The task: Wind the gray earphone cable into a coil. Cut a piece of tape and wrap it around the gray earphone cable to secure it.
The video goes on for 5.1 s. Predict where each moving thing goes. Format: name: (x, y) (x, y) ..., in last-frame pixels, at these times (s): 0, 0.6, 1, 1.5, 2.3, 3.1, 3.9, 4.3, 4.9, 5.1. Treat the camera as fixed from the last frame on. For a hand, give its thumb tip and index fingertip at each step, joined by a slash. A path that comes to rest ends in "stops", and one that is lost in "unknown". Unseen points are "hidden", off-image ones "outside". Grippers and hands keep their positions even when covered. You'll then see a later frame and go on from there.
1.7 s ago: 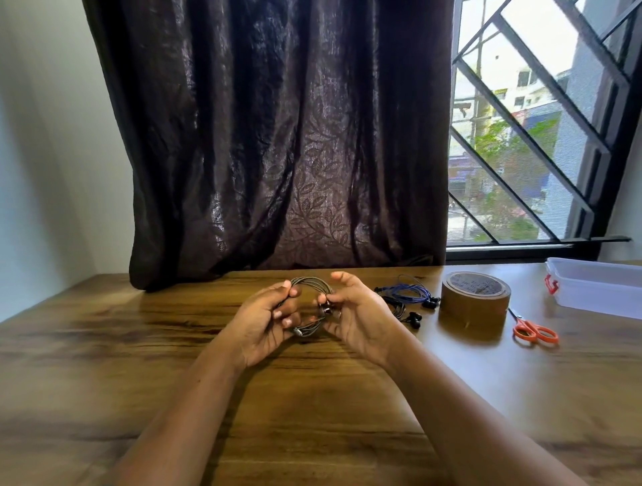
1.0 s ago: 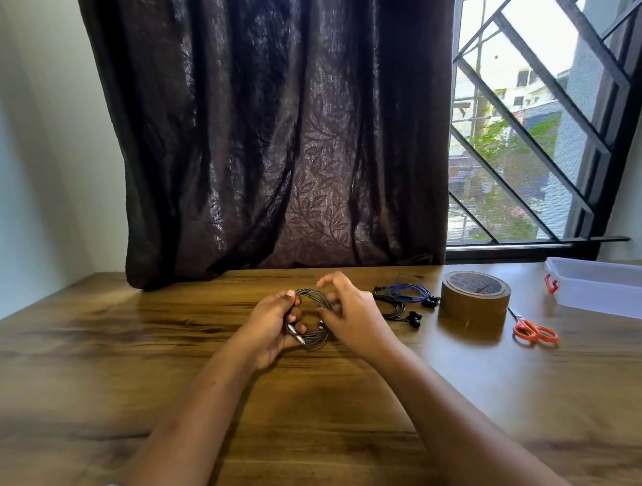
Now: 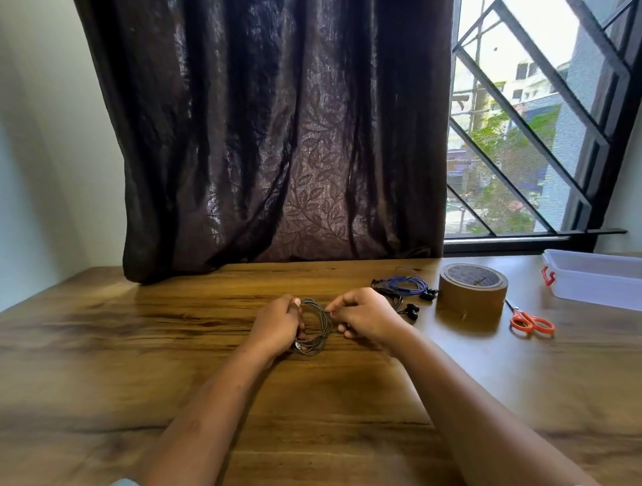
gray earphone cable: (312, 327) (321, 318) (327, 326) (325, 334) (337, 332) stops
brown tape roll: (472, 291) (472, 291) (472, 291) (472, 291) (472, 291) (464, 292) (453, 299) (442, 303) (429, 311) (421, 316)
left hand: (296, 297)/(307, 306) (302, 291)/(315, 300) (302, 305)/(300, 307) (302, 302)/(299, 312) (321, 296)/(322, 294) (457, 320)/(455, 302) (430, 282)/(431, 288) (413, 278)/(418, 284) (388, 265)/(393, 275) (379, 265)/(385, 274)
right hand: (334, 309)/(327, 313) (324, 305)/(325, 296) (330, 312)/(340, 299) (333, 304)/(334, 310) (378, 295)/(372, 293) (470, 295)/(464, 283) (472, 265)/(467, 287) (461, 268)/(452, 288) (446, 275)/(433, 294) (441, 275)/(426, 296)

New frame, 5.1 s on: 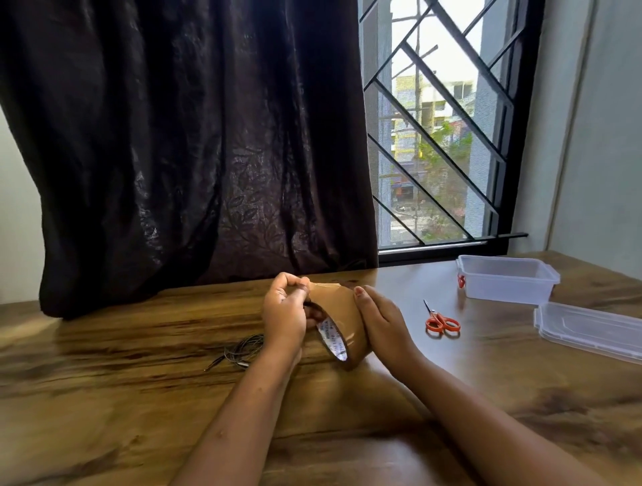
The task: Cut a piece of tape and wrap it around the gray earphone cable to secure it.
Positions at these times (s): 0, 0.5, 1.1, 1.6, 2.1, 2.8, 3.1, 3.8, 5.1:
brown tape roll: (341, 327) (341, 333) (347, 335) (347, 337) (344, 336) (344, 339) (345, 339) (341, 342) (341, 344)
orange-handled scissors: (439, 322) (439, 322) (428, 318) (418, 314) (398, 309) (390, 313) (386, 313) (381, 309) (382, 307)
left hand: (303, 282)/(307, 290) (311, 276)/(313, 286) (320, 273)/(322, 280) (320, 274)/(324, 281) (320, 274)/(323, 281) (324, 276)/(324, 282) (325, 276)/(327, 284) (329, 275)/(332, 279) (331, 274)/(336, 295)
right hand: (356, 287)/(346, 308) (375, 280)/(372, 306) (426, 311)/(419, 309) (438, 311)/(433, 303) (409, 320)/(404, 312) (382, 336)/(379, 327) (380, 333)/(372, 321) (375, 328)/(361, 305) (383, 324)/(366, 307)

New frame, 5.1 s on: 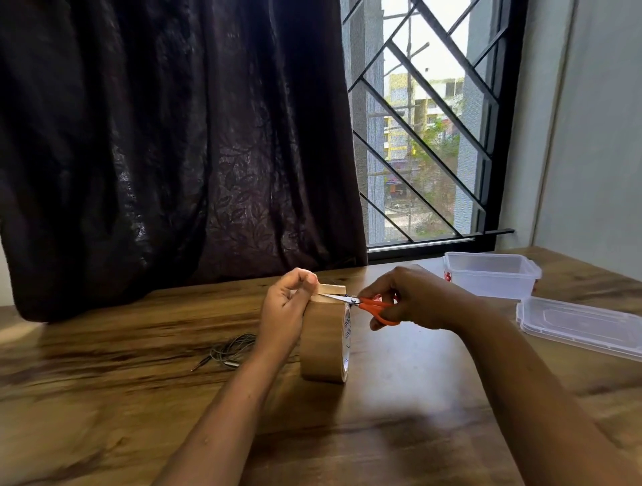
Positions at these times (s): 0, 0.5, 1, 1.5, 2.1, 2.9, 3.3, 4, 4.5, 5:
brown tape roll: (325, 342) (326, 339) (326, 339) (326, 339) (326, 339) (411, 286) (412, 290) (424, 294) stops
orange-handled scissors: (365, 305) (369, 299) (403, 317) (400, 314) (397, 323) stops
piece of brown tape: (329, 291) (320, 278) (317, 272) (318, 272) (318, 270) (337, 284) (337, 291) (334, 301) (334, 305) (282, 300)
left hand: (316, 273)/(320, 293) (304, 268)/(311, 286) (299, 266)/(308, 288) (299, 268)/(316, 285) (299, 267)/(319, 279) (318, 279)/(332, 281) (320, 282)/(329, 311) (335, 310)/(307, 312) (211, 304)/(200, 294) (250, 342)/(234, 330)
right hand: (367, 321)/(351, 305) (362, 326)/(358, 295) (397, 335)/(417, 313) (394, 329)/(411, 316) (353, 277)/(346, 286) (418, 300)/(401, 270) (409, 293)/(398, 279) (341, 300)/(332, 302) (344, 306)/(336, 303) (280, 311)/(280, 291)

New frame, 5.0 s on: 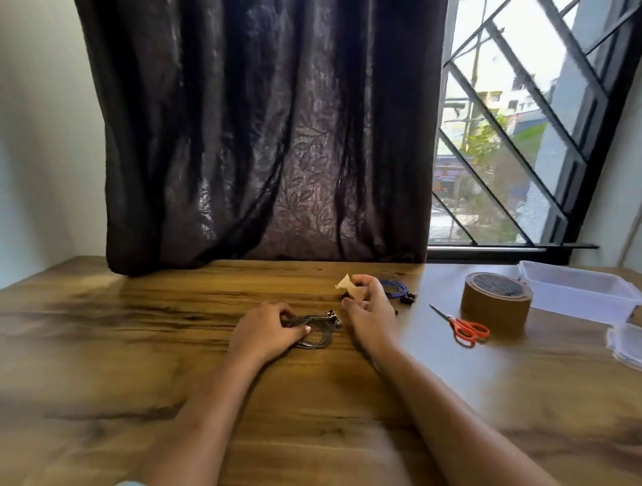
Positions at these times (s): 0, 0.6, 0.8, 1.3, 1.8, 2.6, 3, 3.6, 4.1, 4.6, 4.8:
gray earphone cable: (312, 331) (314, 337) (312, 334) (309, 312) (306, 309) (325, 316) (322, 319) (323, 321) (319, 320) (316, 326) (315, 329)
piece of brown tape: (349, 287) (330, 289) (326, 283) (325, 281) (331, 271) (313, 285) (313, 297) (315, 297) (316, 301) (311, 302) hidden
left hand: (314, 323)/(297, 309) (300, 321)/(299, 318) (301, 311)/(303, 310) (305, 290)/(311, 279) (292, 280)/(310, 280) (321, 302)/(317, 270) (321, 302)/(315, 268) (322, 301)/(320, 280) (314, 297)/(309, 276) (311, 295)/(312, 276) (305, 297)/(312, 278)
right hand: (346, 297)/(348, 278) (329, 323)/(325, 280) (326, 317)/(321, 276) (313, 316)/(321, 273) (332, 284)/(334, 268) (322, 296)/(318, 267) (324, 302)/(321, 275) (324, 299)/(328, 291) (326, 306)/(319, 295) (322, 311)/(314, 296) (317, 321)/(311, 302)

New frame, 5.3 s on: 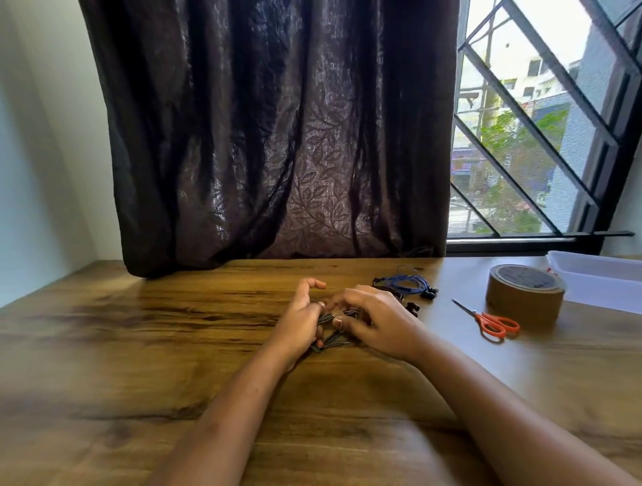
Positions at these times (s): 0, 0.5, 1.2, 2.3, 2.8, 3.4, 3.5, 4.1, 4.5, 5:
gray earphone cable: (334, 329) (335, 328) (338, 318) (340, 331) (341, 329) (335, 329) (334, 329) (327, 322) (329, 315) (336, 317)
piece of brown tape: hidden hidden hidden (344, 305) (343, 301) (335, 303) (333, 301) (326, 299) (326, 298) (325, 307)
left hand: (319, 299)/(329, 285) (323, 299)/(342, 304) (348, 297)/(343, 287) (331, 300)/(346, 301) (340, 298)/(346, 300) (318, 291)/(331, 299) (312, 289)/(327, 298) (315, 296)/(312, 296) (309, 303)/(310, 298) (316, 302)/(319, 300)
right hand: (334, 319)/(325, 305) (338, 312)/(330, 306) (346, 293)/(337, 292) (330, 317)/(333, 319) (349, 291)/(345, 317) (335, 310)/(340, 300) (339, 307)/(343, 301) (336, 312)/(343, 302) (342, 306)/(340, 299) (374, 298)/(367, 287)

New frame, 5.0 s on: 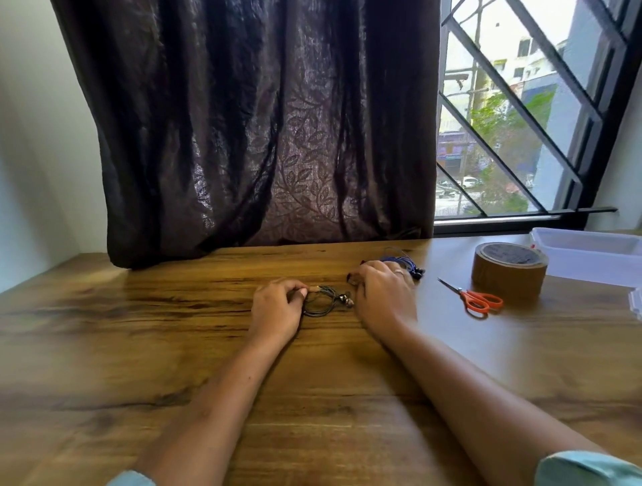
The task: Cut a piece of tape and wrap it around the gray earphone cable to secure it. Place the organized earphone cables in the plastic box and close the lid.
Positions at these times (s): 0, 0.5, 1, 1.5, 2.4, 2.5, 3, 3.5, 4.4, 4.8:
gray earphone cable: (321, 301) (321, 301) (321, 301) (321, 301) (321, 301) (321, 301) (321, 301) (321, 301) (296, 278) (328, 296)
piece of brown tape: (314, 289) (314, 289) (314, 289) (314, 289) (314, 289) (314, 289) (314, 289) (314, 289) (284, 264) (327, 269)
clear plastic box: (589, 257) (589, 257) (589, 257) (589, 257) (586, 203) (549, 216) (346, 332) (337, 345) stops
left hand: (302, 285)/(305, 284) (298, 276)/(293, 276) (311, 289)/(309, 282) (341, 273)/(341, 261) (500, 241)/(481, 227) (464, 229)/(443, 223) (268, 302)/(274, 305) (263, 288)/(268, 287) (280, 263)/(284, 259) (331, 269)/(340, 265)
right hand: (360, 279)/(353, 269) (368, 291)/(365, 293) (378, 295)/(369, 283) (467, 268)/(460, 255) (638, 232)/(606, 218) (610, 243)/(577, 229) (390, 381)/(371, 347) (400, 247)/(392, 250) (408, 285)/(401, 282) (399, 279)/(395, 279)

